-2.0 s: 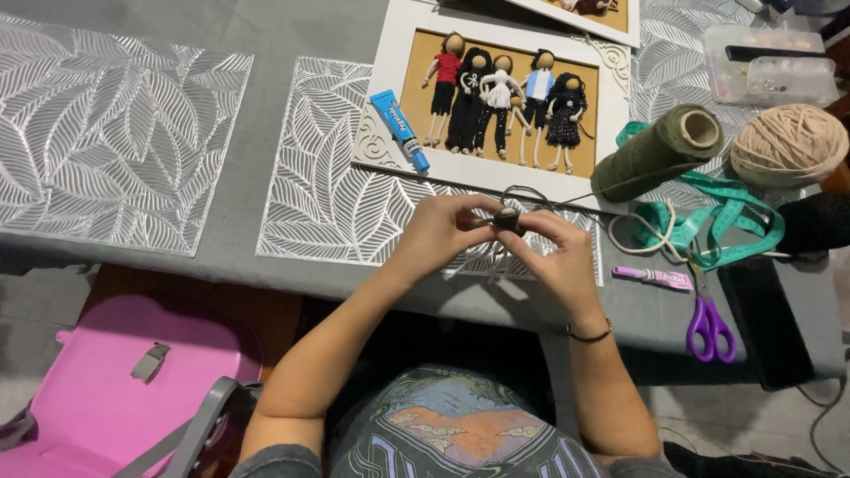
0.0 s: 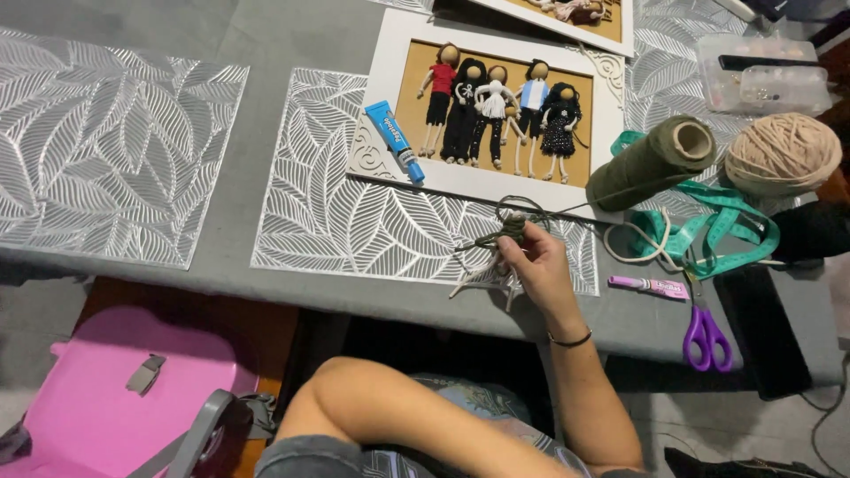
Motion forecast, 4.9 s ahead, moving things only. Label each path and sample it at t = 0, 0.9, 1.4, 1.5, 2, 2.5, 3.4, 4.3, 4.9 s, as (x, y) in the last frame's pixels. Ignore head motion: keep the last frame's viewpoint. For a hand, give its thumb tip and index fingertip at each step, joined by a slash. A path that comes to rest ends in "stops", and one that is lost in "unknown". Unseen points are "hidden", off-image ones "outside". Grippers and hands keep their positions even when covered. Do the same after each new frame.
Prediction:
small macrame doll body of olive green and cream cord: (513, 232) (515, 235) (507, 231) (500, 233) (483, 245) stops
right hand: (500, 243)/(499, 240) (501, 245)/(502, 234) (496, 245)/(494, 238) (492, 247)/(488, 242) (495, 265)/(495, 236) (508, 263)/(489, 246) (502, 256)/(503, 252) stops

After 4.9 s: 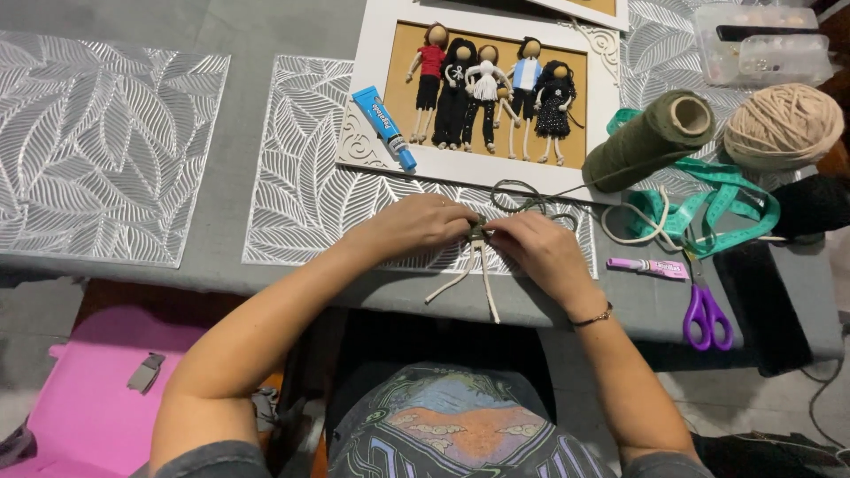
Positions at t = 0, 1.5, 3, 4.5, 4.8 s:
small macrame doll body of olive green and cream cord: (477, 228) (476, 227) (487, 200) (495, 208) (491, 209)
left hand: (464, 231)/(460, 227) (464, 234)/(459, 227) (483, 215)/(481, 202) (480, 229)/(489, 225) (477, 231)/(490, 224)
right hand: (492, 241)/(488, 225) (495, 238)/(495, 231) (490, 239)/(497, 226) (498, 218)/(512, 211) (496, 220)/(508, 213)

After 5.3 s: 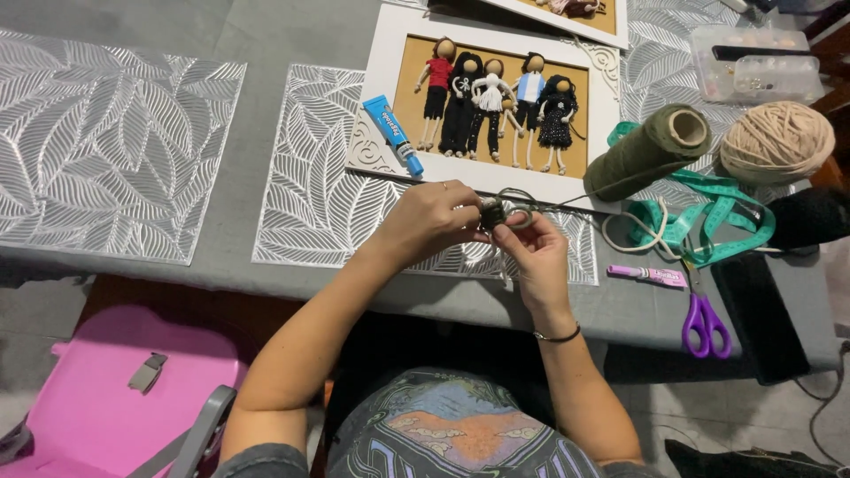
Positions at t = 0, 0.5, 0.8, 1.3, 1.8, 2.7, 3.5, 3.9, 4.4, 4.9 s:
small macrame doll body of olive green and cream cord: (491, 215) (487, 217) (485, 219) (485, 221) (483, 222) (475, 217) (474, 213) (477, 216) (485, 227) (470, 232)
left hand: (485, 235)/(470, 225) (477, 257)/(465, 229) (477, 259)/(475, 227) (470, 244)/(474, 248) (475, 253)/(473, 236) (480, 233)/(475, 227) (473, 229)/(465, 232) (472, 231)/(467, 224) (478, 245)/(473, 249) (458, 255)/(460, 218)
right hand: (494, 227)/(506, 220) (492, 231)/(504, 223) (488, 232)/(501, 224) (489, 233)/(500, 226) (486, 235)/(498, 226) (484, 234)/(494, 230) (490, 239)/(504, 234) (488, 241)/(486, 230) (525, 231)/(515, 258) (491, 268)/(495, 231)

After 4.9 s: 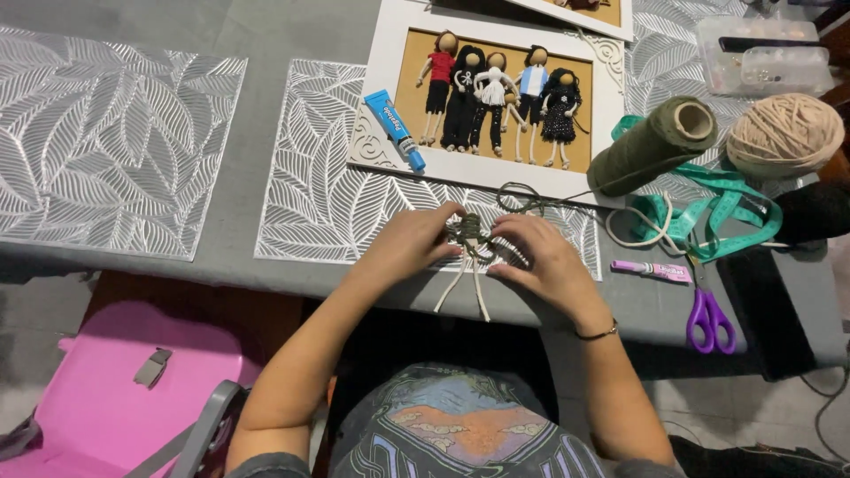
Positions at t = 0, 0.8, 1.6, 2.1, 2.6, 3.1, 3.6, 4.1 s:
left hand: (458, 251)/(460, 214) (458, 244)/(455, 238) (458, 250)/(464, 234) (457, 235)/(459, 232) (457, 248)/(460, 237) (443, 249)/(451, 240) (457, 241)/(453, 235) (456, 248)/(460, 237)
right hand: (491, 265)/(495, 227) (496, 249)/(494, 238) (506, 244)/(501, 237) (509, 238)/(508, 230) (495, 253)/(494, 240) (500, 240)/(499, 232) (498, 240)/(496, 232) (485, 246)/(479, 240)

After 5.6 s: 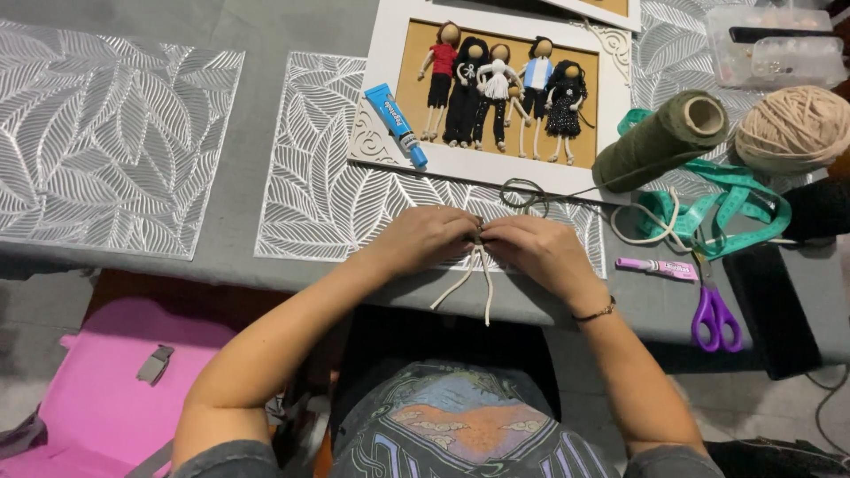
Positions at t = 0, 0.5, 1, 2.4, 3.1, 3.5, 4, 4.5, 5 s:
small macrame doll body of olive green and cream cord: (478, 230) (477, 233) (475, 231) (482, 216) (491, 218) (493, 219) (504, 206) stops
left hand: (472, 248)/(472, 235) (472, 246)/(470, 240) (463, 236)/(457, 232) (486, 234)/(477, 228) (497, 239)/(493, 230) (500, 242)/(495, 233) (490, 235)/(492, 232) (490, 235)/(483, 222) (493, 234)/(488, 223)
right hand: (488, 245)/(485, 237) (485, 245)/(486, 240) (497, 240)/(497, 234) (510, 251)/(508, 241) (492, 242)/(523, 219) (501, 239)/(528, 213) (504, 225)/(526, 216) (499, 227)/(519, 220) (492, 227)/(515, 212)

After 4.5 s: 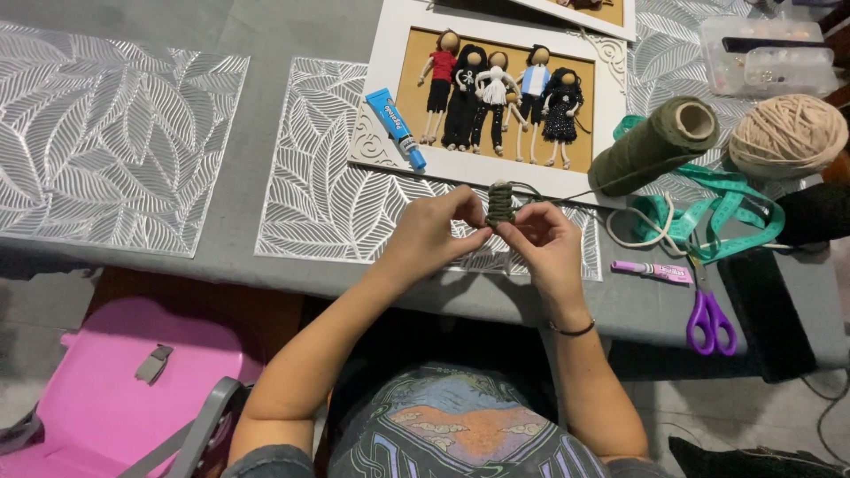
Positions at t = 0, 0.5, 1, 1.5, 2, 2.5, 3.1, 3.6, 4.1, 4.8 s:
small macrame doll body of olive green and cream cord: (499, 204) (497, 205) (487, 208) (482, 186) (478, 182) (487, 200) (489, 205) (486, 202) (489, 202) (497, 207)
left hand: (487, 234)/(480, 221) (490, 233)/(485, 222) (490, 220)/(485, 219) (487, 196)/(491, 198) (484, 189)/(483, 191) (495, 208)/(494, 212) (504, 230)/(497, 228) (498, 221)/(480, 222) (502, 224)/(490, 223) (500, 229)/(501, 219)
right hand: (497, 227)/(516, 219) (490, 226)/(512, 212) (499, 224)/(509, 214) (497, 229)/(504, 223) (497, 251)/(495, 240) (502, 217)/(502, 214) (515, 226)/(517, 207) (511, 218)/(506, 208) (506, 227)/(504, 220) (514, 227)/(514, 215)

